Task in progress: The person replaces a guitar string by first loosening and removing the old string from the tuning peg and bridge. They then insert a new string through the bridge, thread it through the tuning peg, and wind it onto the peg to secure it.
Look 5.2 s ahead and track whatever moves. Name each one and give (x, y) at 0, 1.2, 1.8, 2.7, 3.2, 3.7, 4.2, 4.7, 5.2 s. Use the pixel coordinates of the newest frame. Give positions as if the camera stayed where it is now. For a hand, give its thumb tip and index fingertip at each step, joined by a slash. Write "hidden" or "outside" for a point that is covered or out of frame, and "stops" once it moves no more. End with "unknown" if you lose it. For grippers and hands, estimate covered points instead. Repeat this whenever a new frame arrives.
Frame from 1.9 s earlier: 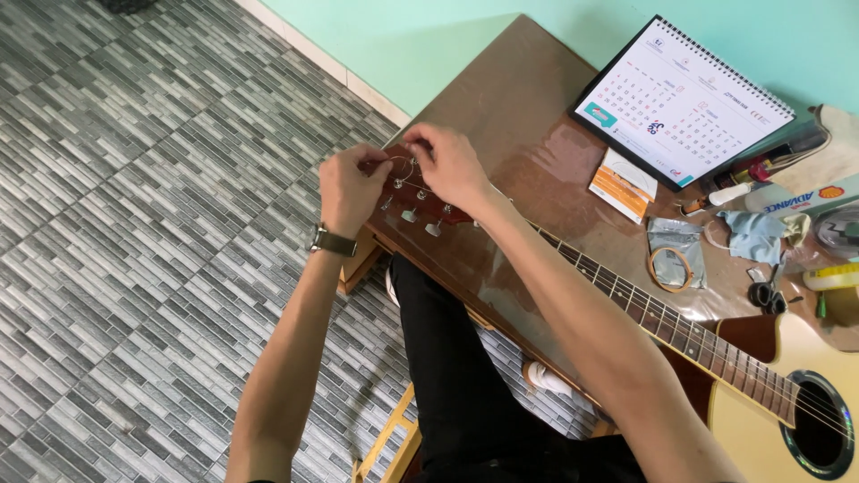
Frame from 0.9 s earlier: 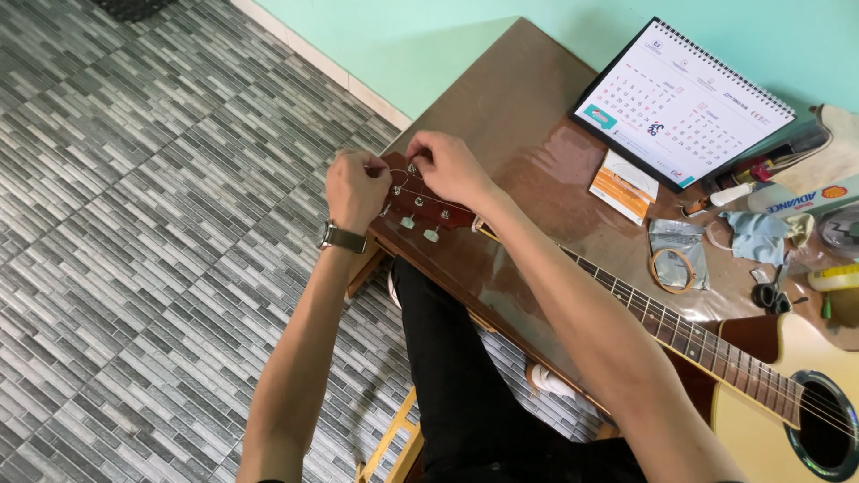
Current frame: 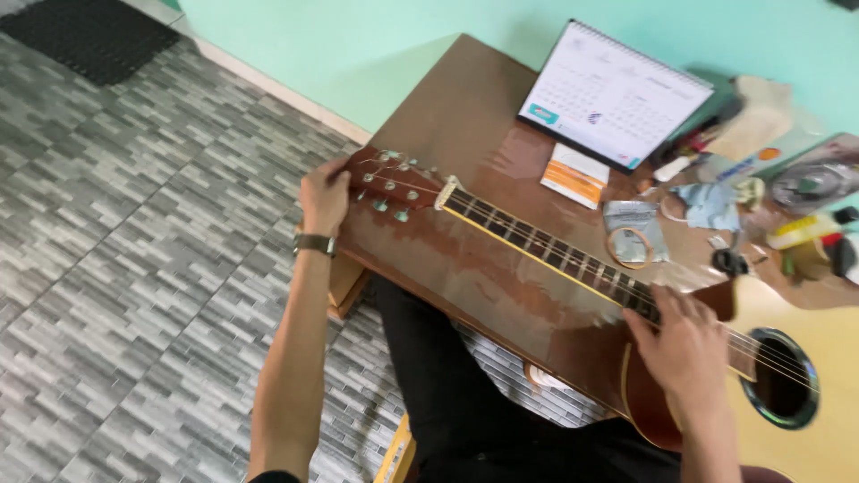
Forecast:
bronze guitar string: (628, 247) (647, 249) (727, 245) (734, 428) (696, 417) (706, 411) (651, 384) (646, 355) (695, 370)
left hand: (344, 175)/(347, 159) (623, 394)/(630, 390) (688, 364)/(698, 354) (735, 419)/(727, 416) (650, 369)/(648, 384) (690, 406)/(676, 407) (619, 349)/(612, 364) (616, 335)/(625, 334) (650, 360)/(664, 365)
right hand: (628, 314)/(656, 286) (674, 247)/(691, 240) (739, 240)/(736, 235) (725, 424)/(748, 411) (744, 433)/(728, 403) (691, 418)/(688, 402) outside (648, 436)/(643, 417) (696, 433)/(657, 408)

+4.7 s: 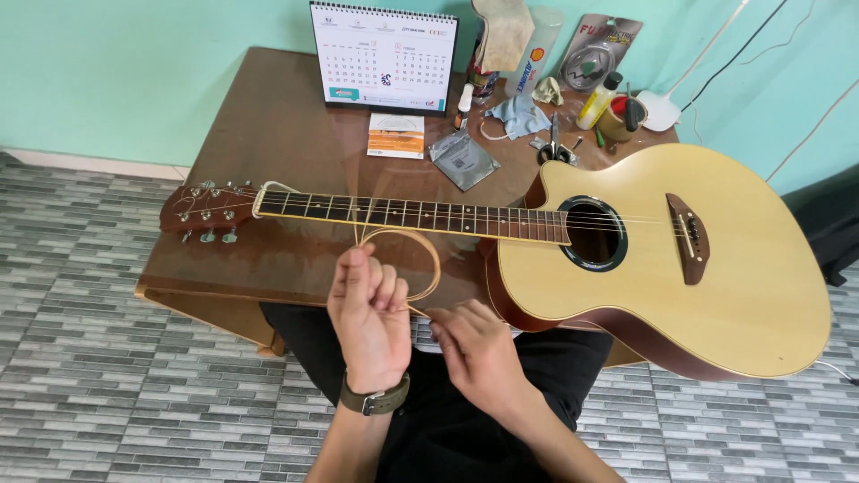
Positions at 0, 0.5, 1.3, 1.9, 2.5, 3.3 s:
bronze guitar string: (401, 264) (430, 259) (417, 257) (417, 218) (436, 204) (335, 162)
left hand: (357, 259)/(369, 255) (390, 267)/(406, 266) (233, 336)/(220, 321) (260, 323)/(247, 310) (418, 211)/(405, 222) outside
right hand: (432, 327)/(426, 314) (448, 307)/(432, 302) (458, 232)/(434, 241) (454, 189)/(440, 201) (446, 172)/(465, 210) (468, 268)/(452, 266)

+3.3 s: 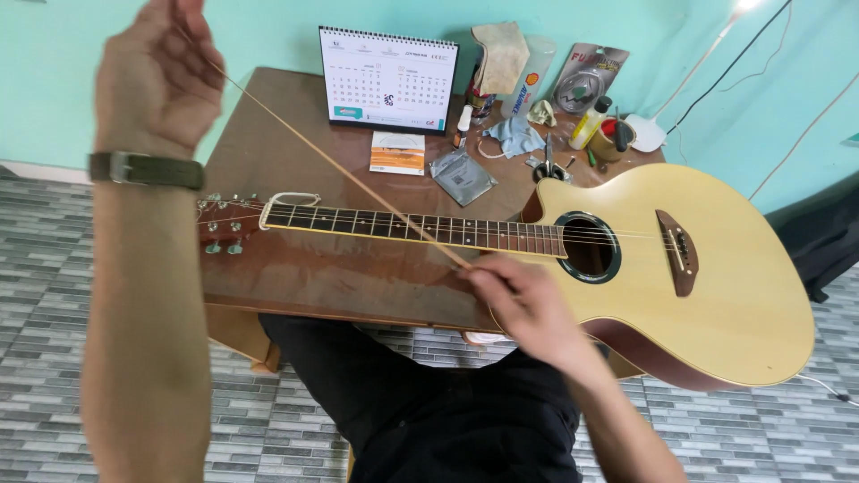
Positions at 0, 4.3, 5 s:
bronze guitar string: (349, 174) (409, 45) (449, 124)
right hand: (473, 277)/(458, 276) (607, 162)/(613, 146) (601, 161)/(605, 153)

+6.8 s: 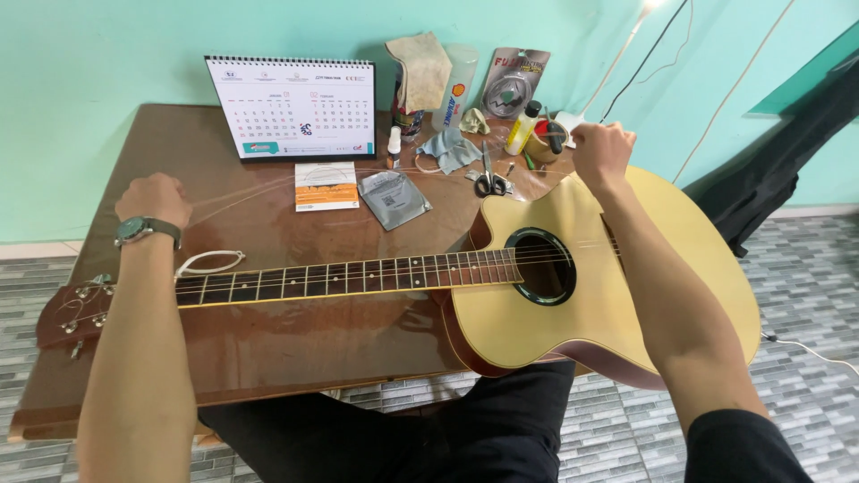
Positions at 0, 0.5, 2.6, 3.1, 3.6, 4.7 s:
bronze guitar string: (369, 164) (432, 137) (228, 164) (248, 353) outside (316, 437)
thin bronze guitar string: hidden hidden (253, 192) (253, 192) (253, 192) (241, 164)
left hand: (177, 202)/(184, 197) (303, 123)/(302, 110) unknown
right hand: (592, 140)/(571, 142) (613, 59)/(596, 59) (297, 49)/(288, 65) (260, 288)/(263, 287) (218, 355)/(213, 363) (176, 177)/(162, 172)

